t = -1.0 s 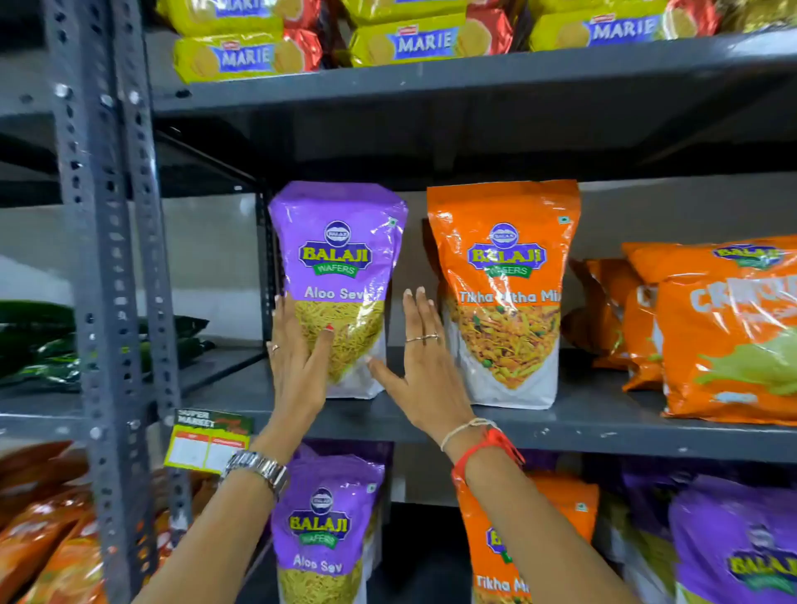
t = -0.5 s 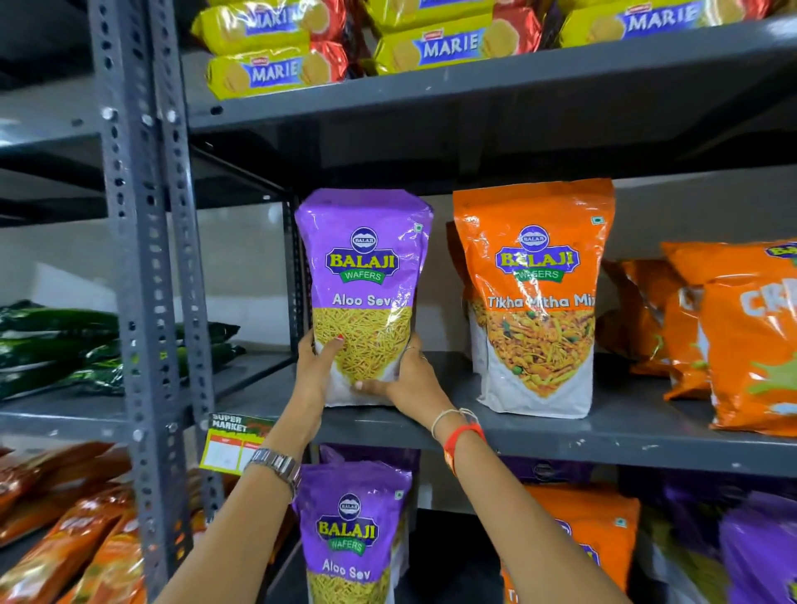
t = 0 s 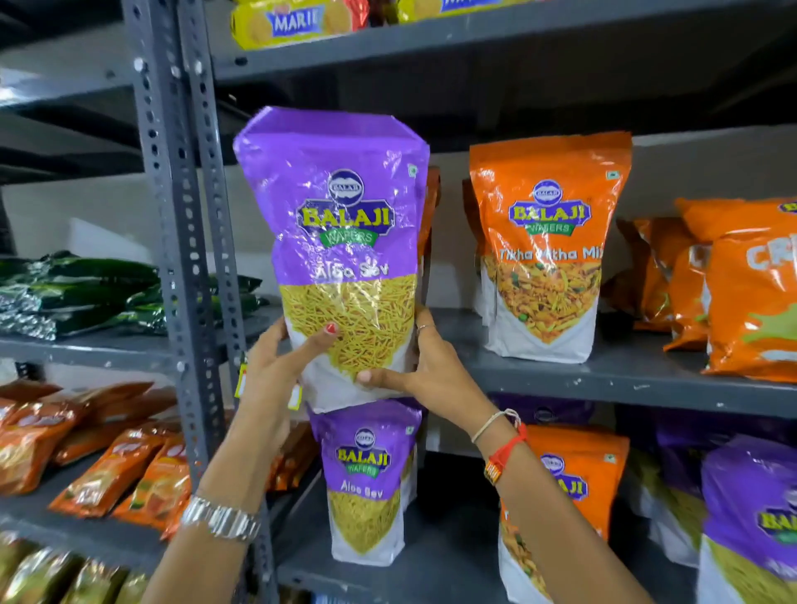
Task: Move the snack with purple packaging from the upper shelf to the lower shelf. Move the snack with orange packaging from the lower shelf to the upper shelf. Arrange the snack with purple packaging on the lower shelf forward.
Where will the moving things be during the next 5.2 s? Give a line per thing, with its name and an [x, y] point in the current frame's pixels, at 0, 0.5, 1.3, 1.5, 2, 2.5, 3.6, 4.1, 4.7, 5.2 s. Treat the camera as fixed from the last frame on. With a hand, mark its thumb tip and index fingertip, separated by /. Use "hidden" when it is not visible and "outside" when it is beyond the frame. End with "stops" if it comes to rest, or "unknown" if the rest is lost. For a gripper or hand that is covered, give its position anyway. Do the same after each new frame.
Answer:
purple Balaji Aloo Sev pouch: [344, 259] [352, 456] [426, 490] [430, 480] [435, 484] stops
orange Balaji Tikha Mitha Mix pouch: [567, 502] [567, 502] [567, 502] [567, 502] [567, 502] [555, 505] [400, 229] [379, 250] [384, 319] [384, 319]
left hand: [338, 334]/[329, 312] [362, 571]/[338, 528] [441, 567]/[410, 550] [449, 555]/[403, 520] [536, 568]/[496, 522] [541, 576]/[513, 542] [393, 282]/[385, 275] [373, 289]/[358, 282] [348, 291]/[315, 280] [378, 492]/[374, 483]
right hand: [356, 376]/[393, 302] [392, 598]/[406, 493] [455, 585]/[468, 517] [462, 568]/[477, 519] [550, 577]/[611, 549] [548, 595]/[587, 565] [400, 303]/[437, 280] [376, 306]/[409, 291] [392, 308]/[429, 282] [461, 485]/[479, 472]

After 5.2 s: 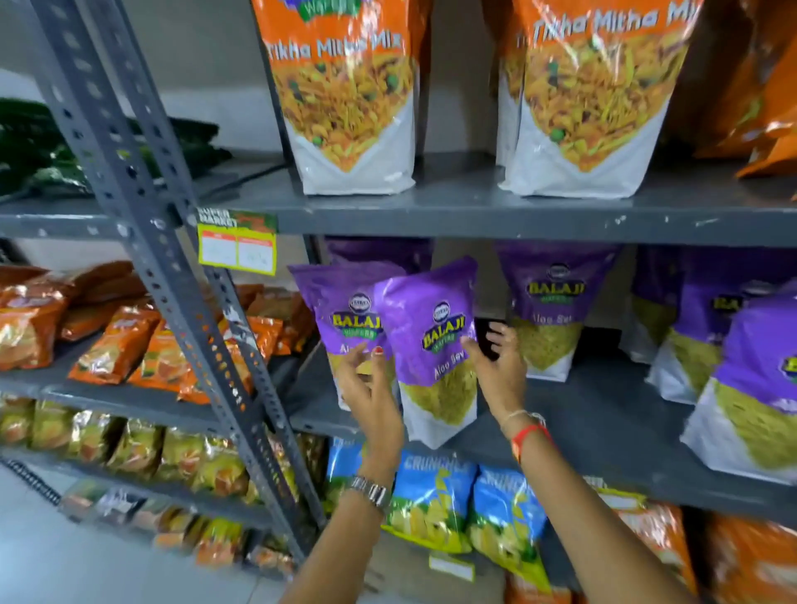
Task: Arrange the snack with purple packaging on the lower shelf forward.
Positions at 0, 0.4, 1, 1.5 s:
purple Balaji Aloo Sev pouch: [432, 350] [435, 345] [555, 343] [561, 344]
left hand: [375, 352]/[369, 344] [415, 385]/[396, 369] [512, 360]/[522, 359] [519, 370]/[520, 360]
right hand: [463, 341]/[483, 328] [441, 365]/[449, 361] [554, 364]/[573, 373] [568, 389]/[581, 386]

